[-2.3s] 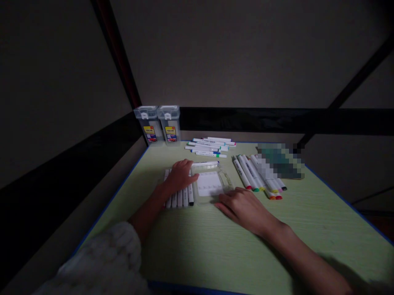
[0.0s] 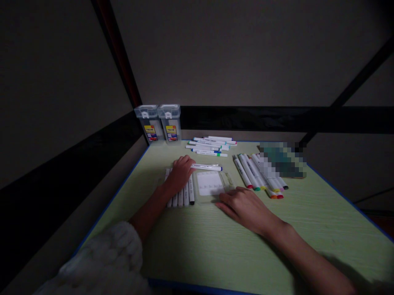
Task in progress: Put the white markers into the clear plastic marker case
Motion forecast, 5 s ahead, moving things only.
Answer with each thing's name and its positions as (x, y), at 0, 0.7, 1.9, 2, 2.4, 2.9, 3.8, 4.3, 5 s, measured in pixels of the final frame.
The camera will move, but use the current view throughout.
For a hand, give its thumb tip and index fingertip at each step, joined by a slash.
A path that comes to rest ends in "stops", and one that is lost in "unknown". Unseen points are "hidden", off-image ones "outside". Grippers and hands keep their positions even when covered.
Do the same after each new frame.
white marker with blue cap: (207, 167) (209, 164) (218, 174) (219, 175) (217, 179) (213, 174) (207, 174) (208, 177) (205, 183)
left hand: (195, 168)/(196, 168) (196, 166)/(197, 165) (207, 175)/(208, 171) (208, 177)/(208, 171) (208, 180)/(205, 176) (205, 174)/(196, 167) (200, 173)/(196, 158) (198, 171)/(197, 156) (192, 168)/(200, 159)
right hand: (217, 203)/(225, 207) (216, 205)/(224, 207) (228, 185)/(226, 174) (228, 184)/(226, 176) (229, 185)/(227, 183) (228, 186)/(225, 183) (220, 200)/(213, 190) (216, 206)/(209, 187) (212, 214)/(204, 192)

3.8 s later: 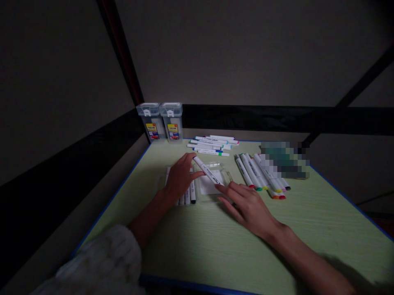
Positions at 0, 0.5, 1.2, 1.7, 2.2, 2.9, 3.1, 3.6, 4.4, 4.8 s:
white marker with blue cap: (209, 173) (209, 177) (206, 182) (206, 182) (204, 183) (202, 185) (202, 185) (202, 184) (202, 193) (202, 193)
left hand: (202, 172)/(198, 157) (200, 170)/(198, 155) (194, 167)/(201, 158) (200, 166)/(202, 158) (198, 168)/(200, 162) (198, 169)/(200, 164) (198, 169)/(200, 163) (198, 169)/(200, 163) (197, 170)/(197, 171) (195, 167)/(196, 171)
right hand: (222, 199)/(214, 189) (217, 205)/(211, 186) (213, 213)/(206, 191) (211, 210)/(205, 194) (206, 210)/(202, 195) (202, 211)/(199, 196) (202, 210)/(198, 195) (203, 208)/(198, 194) (205, 219)/(199, 203) (204, 220)/(199, 204)

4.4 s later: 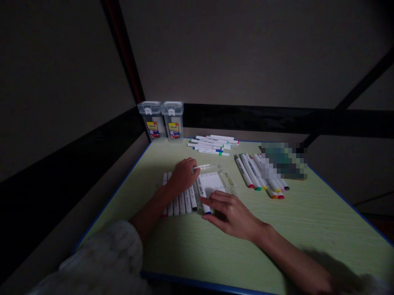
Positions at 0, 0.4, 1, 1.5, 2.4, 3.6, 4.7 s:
white marker with blue cap: (202, 192) (202, 192) (202, 190) (202, 190) (201, 190) (203, 189) (214, 174)
right hand: (204, 217)/(199, 202) (204, 218)/(198, 202) (204, 216)/(197, 199) (204, 216)/(198, 199) (205, 216)/(198, 200) (205, 214)/(199, 200) (217, 194)/(214, 188)

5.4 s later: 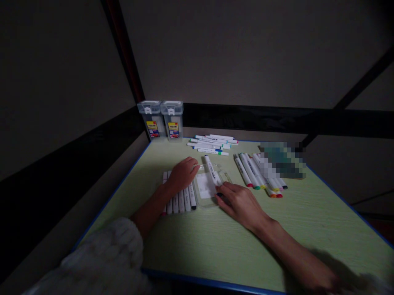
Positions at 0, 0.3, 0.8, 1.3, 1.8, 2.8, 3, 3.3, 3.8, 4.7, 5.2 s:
white marker with blue cap: (212, 173) (219, 171) (238, 166) (247, 167) (246, 166) (245, 166) (245, 165) (241, 165) (232, 168) (236, 166) (236, 166)
right hand: (218, 196)/(218, 197) (222, 192)/(221, 194) (234, 184)/(234, 187) (241, 183)/(240, 185) (240, 183)/(241, 186) (240, 182)/(240, 186) (239, 182)/(240, 186) (239, 183)/(239, 184) (238, 182)/(238, 184) (231, 181)/(233, 175) (232, 181)/(236, 174)

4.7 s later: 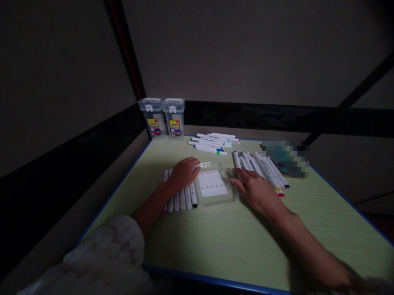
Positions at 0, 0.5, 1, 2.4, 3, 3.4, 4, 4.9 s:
left hand: (199, 167)/(200, 168) (199, 168)/(200, 168) (199, 168)/(201, 168) (204, 158)/(204, 160) (209, 157)/(209, 152) (208, 156)/(208, 153) (209, 156)/(207, 158) unknown
right hand: (233, 179)/(235, 174) (233, 180)/(237, 173) (234, 176)/(235, 170) (215, 194)/(214, 194) stops

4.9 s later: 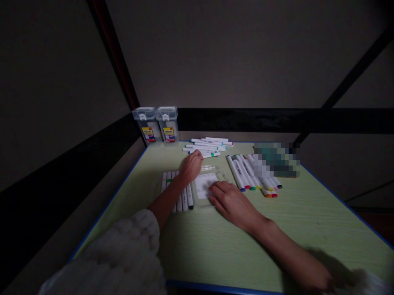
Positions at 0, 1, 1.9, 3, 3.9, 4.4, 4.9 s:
white marker with green band: hidden (206, 158) (196, 159) (205, 173) (204, 177) stops
right hand: (211, 197)/(211, 197) (211, 198)/(212, 198) (214, 196)/(211, 195) (214, 197)/(211, 191) (213, 202)/(208, 199) (211, 204)/(207, 202) (208, 203)/(203, 199)

